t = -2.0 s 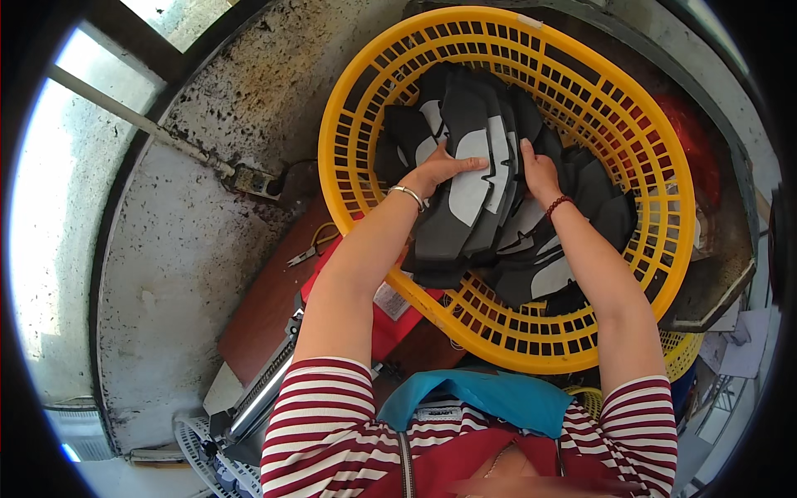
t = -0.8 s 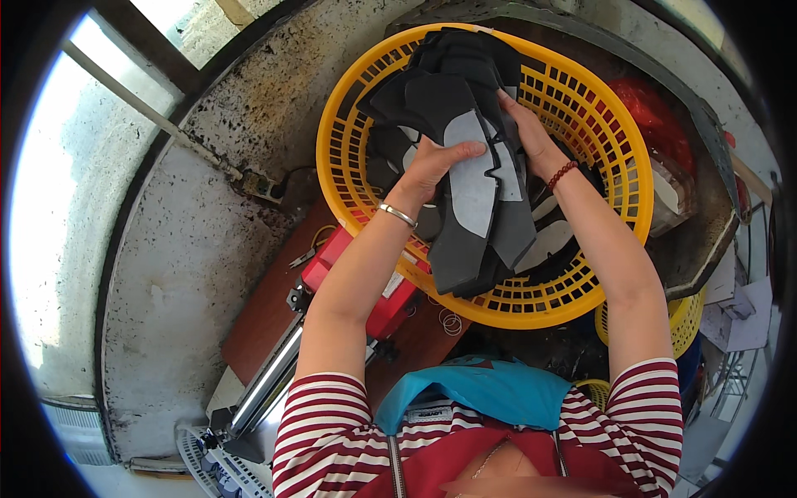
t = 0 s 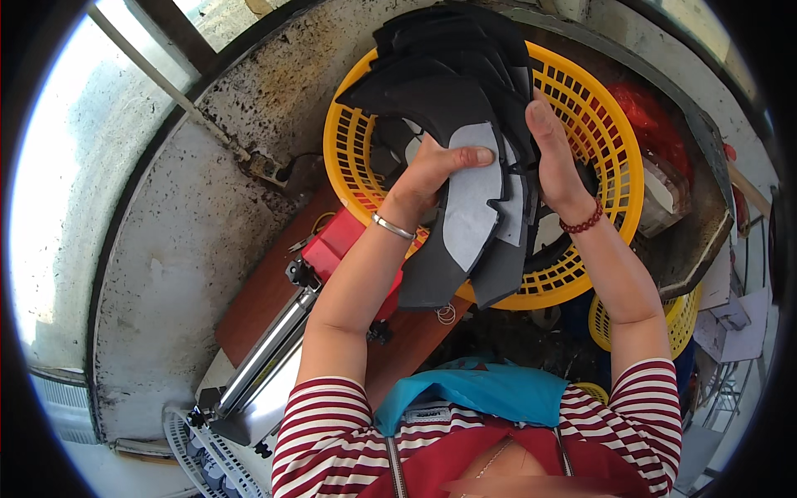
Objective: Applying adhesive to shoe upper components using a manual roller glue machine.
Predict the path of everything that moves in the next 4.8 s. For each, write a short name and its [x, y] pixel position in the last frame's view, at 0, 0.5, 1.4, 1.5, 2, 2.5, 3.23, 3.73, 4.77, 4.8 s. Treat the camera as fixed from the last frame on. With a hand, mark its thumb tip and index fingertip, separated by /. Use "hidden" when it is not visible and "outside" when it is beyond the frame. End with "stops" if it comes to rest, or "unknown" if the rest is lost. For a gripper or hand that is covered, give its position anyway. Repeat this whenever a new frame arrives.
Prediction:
stack of black shoe upper pieces: [458, 156] [335, 379] [316, 437] [326, 436] [344, 422] [345, 415] [333, 423] [322, 427] [293, 443] [293, 443]
left hand: [490, 159]/[480, 126] [375, 412]/[381, 361] [317, 457]/[296, 454] [330, 457]/[318, 451] [346, 440]/[333, 424] [355, 420]/[348, 405] [359, 430]/[345, 414] [323, 434]/[311, 426] [238, 366]/[243, 358] [241, 359]/[250, 352]
right hand: [522, 103]/[506, 77] [380, 393]/[384, 288] [318, 453]/[306, 431] [325, 445]/[314, 428] [348, 421]/[342, 411] [369, 386]/[355, 391] [363, 424]/[336, 407] [348, 431]/[329, 419] [311, 405]/[301, 403] [311, 405]/[301, 404]

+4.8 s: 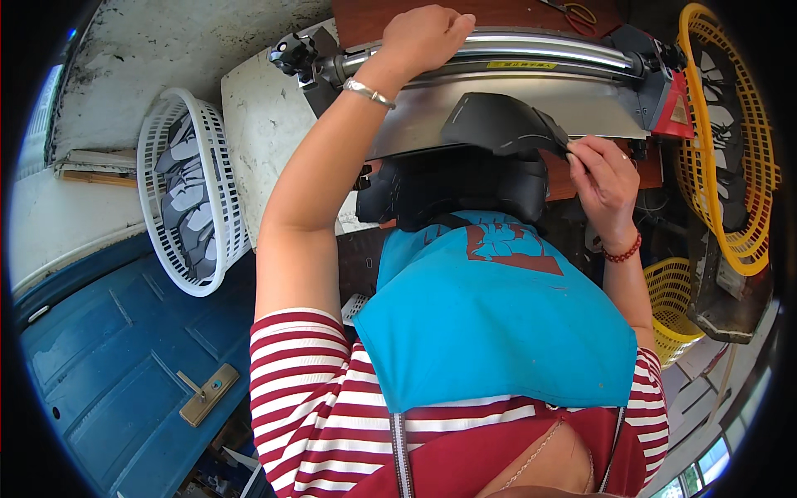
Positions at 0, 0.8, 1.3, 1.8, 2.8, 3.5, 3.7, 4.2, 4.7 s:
black shoe upper piece: [503, 124] [541, 21] hidden hidden hidden hidden hidden hidden hidden
black shoe upper piece: hidden hidden [491, 88] [522, 20] hidden hidden hidden hidden hidden
black shoe upper piece: hidden hidden hidden hidden [542, 93] [486, 14] [463, 8] hidden hidden
black shoe upper piece: hidden hidden hidden hidden hidden hidden hidden [490, 101] [523, 61]
left hand: [479, 23]/[458, 28] outside [444, 22]/[442, 24] outside [441, 25]/[431, 24] outside outside [442, 31]/[433, 32] outside
right hand: [571, 157]/[573, 146] [480, 208]/[473, 196] [538, 119]/[534, 110] [487, 209]/[480, 189] [497, 150]/[494, 139] [478, 207]/[468, 180] [475, 204]/[471, 192] [519, 101]/[522, 93] [480, 193]/[481, 165]

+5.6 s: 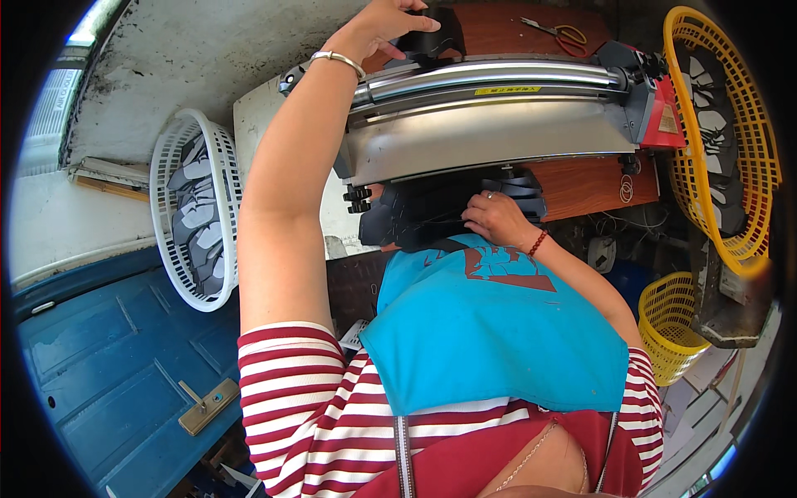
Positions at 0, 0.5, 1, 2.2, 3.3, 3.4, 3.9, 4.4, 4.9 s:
black shoe upper piece: hidden hidden hidden hidden [495, 138] [498, 126] [490, 49] hidden hidden
black shoe upper piece: hidden hidden hidden hidden hidden hidden hidden [499, 144] [521, 101]
bunch of black shoe upper pieces: [430, 35] [432, 29] [457, 15] [413, 50] [444, 47] [447, 47] [422, 46] [445, 41] [438, 47]
left hand: [432, 26]/[422, 14] [421, 25]/[416, 18] [433, 41]/[444, 38] [382, 5]/outside [434, 62]/[425, 67] [439, 64]/[419, 68] [407, 10]/outside [432, 56]/[432, 60] [426, 32]/[414, 25]
right hand: [469, 228]/[466, 221] [468, 225]/[463, 222] [520, 155]/[517, 142] [474, 210]/[468, 201] [509, 122]/[510, 116] [511, 111]/[515, 102] [463, 209]/[461, 191] [524, 137]/[525, 129] [464, 207]/[462, 187]

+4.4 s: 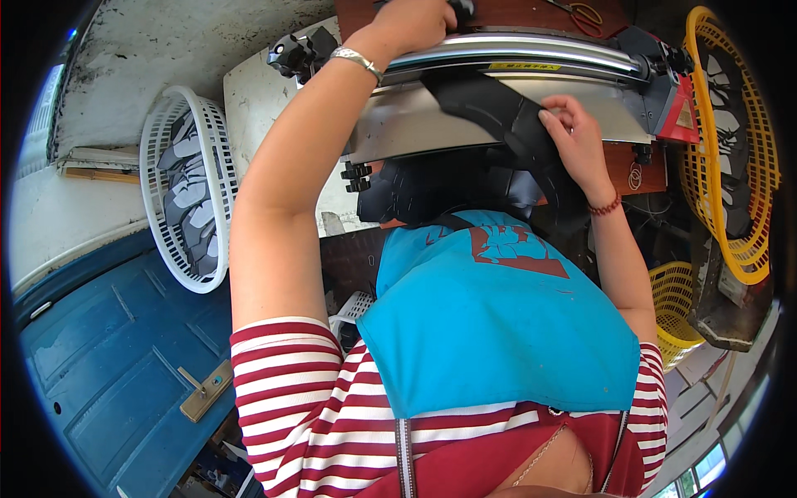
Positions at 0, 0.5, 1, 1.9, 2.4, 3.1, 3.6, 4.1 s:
black shoe upper piece: [513, 122] [539, 79] hidden hidden hidden hidden hidden hidden
black shoe upper piece: hidden hidden [514, 151] outside hidden hidden hidden hidden
bunch of black shoe upper pieces: [461, 10] [453, 16] outside outside [127, 57] [169, 173] hidden hidden
black shoe upper piece: hidden hidden hidden hidden hidden hidden [440, 189] [533, 85]
left hand: [444, 25]/[444, 29] outside outside outside [84, 80]/[80, 78] [202, 109]/[197, 110] outside [463, 29]/[455, 36]
right hand: [540, 117]/[541, 109] [471, 185]/[470, 164] [538, 141]/[541, 132] [479, 203]/[469, 169] [480, 195]/[471, 173] [483, 199]/[476, 186] [499, 192]/[495, 186] [542, 116]/[540, 104]

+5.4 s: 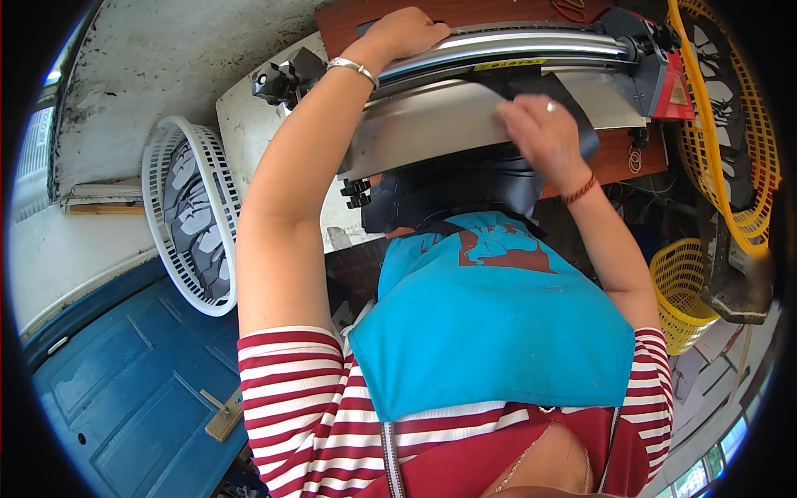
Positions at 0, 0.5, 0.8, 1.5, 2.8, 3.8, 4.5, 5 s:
black shoe upper piece: [542, 97] [510, 18] hidden hidden hidden hidden hidden hidden
black shoe upper piece: hidden hidden [446, 202] [535, 48] hidden hidden hidden hidden
bunch of black shoe upper pieces: hidden hidden hidden [423, 26] [437, 21] [422, 24] [443, 23] [417, 23]
left hand: [437, 35]/[426, 43] outside outside outside outside outside [427, 26]/[415, 23] outside
right hand: [507, 131]/[502, 116] [474, 213]/[460, 189] [494, 209]/[485, 200] [480, 206]/[469, 191] [472, 204]/[466, 191] [494, 202]/[485, 194] [490, 208]/[479, 193] [537, 192]/[527, 179]

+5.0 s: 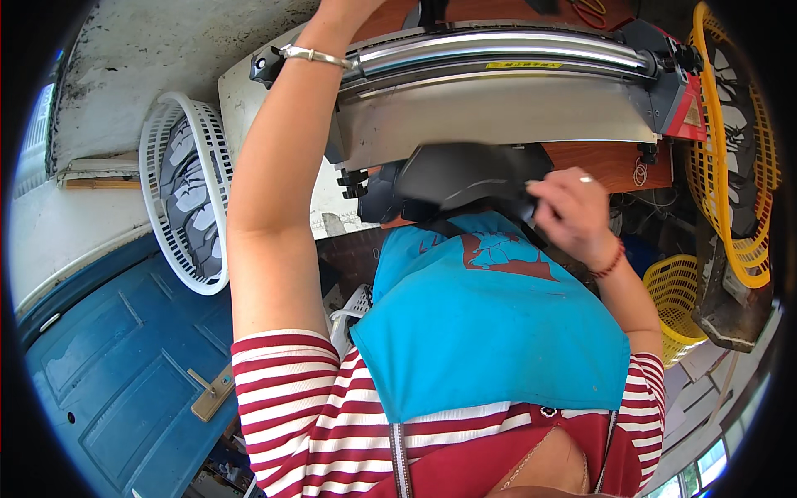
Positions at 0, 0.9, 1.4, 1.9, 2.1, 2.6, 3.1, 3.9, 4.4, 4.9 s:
black shoe upper piece: [467, 174] [565, 16] hidden hidden hidden hidden hidden hidden hidden hidden
black shoe upper piece: hidden [451, 201] [534, 88] outside hidden hidden hidden hidden hidden hidden
bunch of black shoe upper pieces: [433, 12] [460, 14] [453, 5] outside outside [88, 126] [161, 177] hidden hidden hidden
black shoe upper piece: hidden hidden hidden hidden hidden hidden [443, 186] [564, 85] hidden hidden
black shoe upper piece: hidden hidden hidden hidden hidden hidden hidden hidden [446, 205] [557, 92]
left hand: outside outside [453, 28]/[432, 33] outside outside [84, 146]/[78, 148] [201, 94]/[201, 77] outside outside [450, 19]/[442, 20]
right hand: [540, 198]/[532, 185] [495, 208]/[485, 196] [554, 128]/[547, 110] [481, 179]/[474, 157] [485, 181]/[479, 165] [487, 172]/[481, 163] [499, 194]/[488, 185] [482, 182]/[478, 168] [516, 204]/[507, 195] [482, 183]/[478, 166]

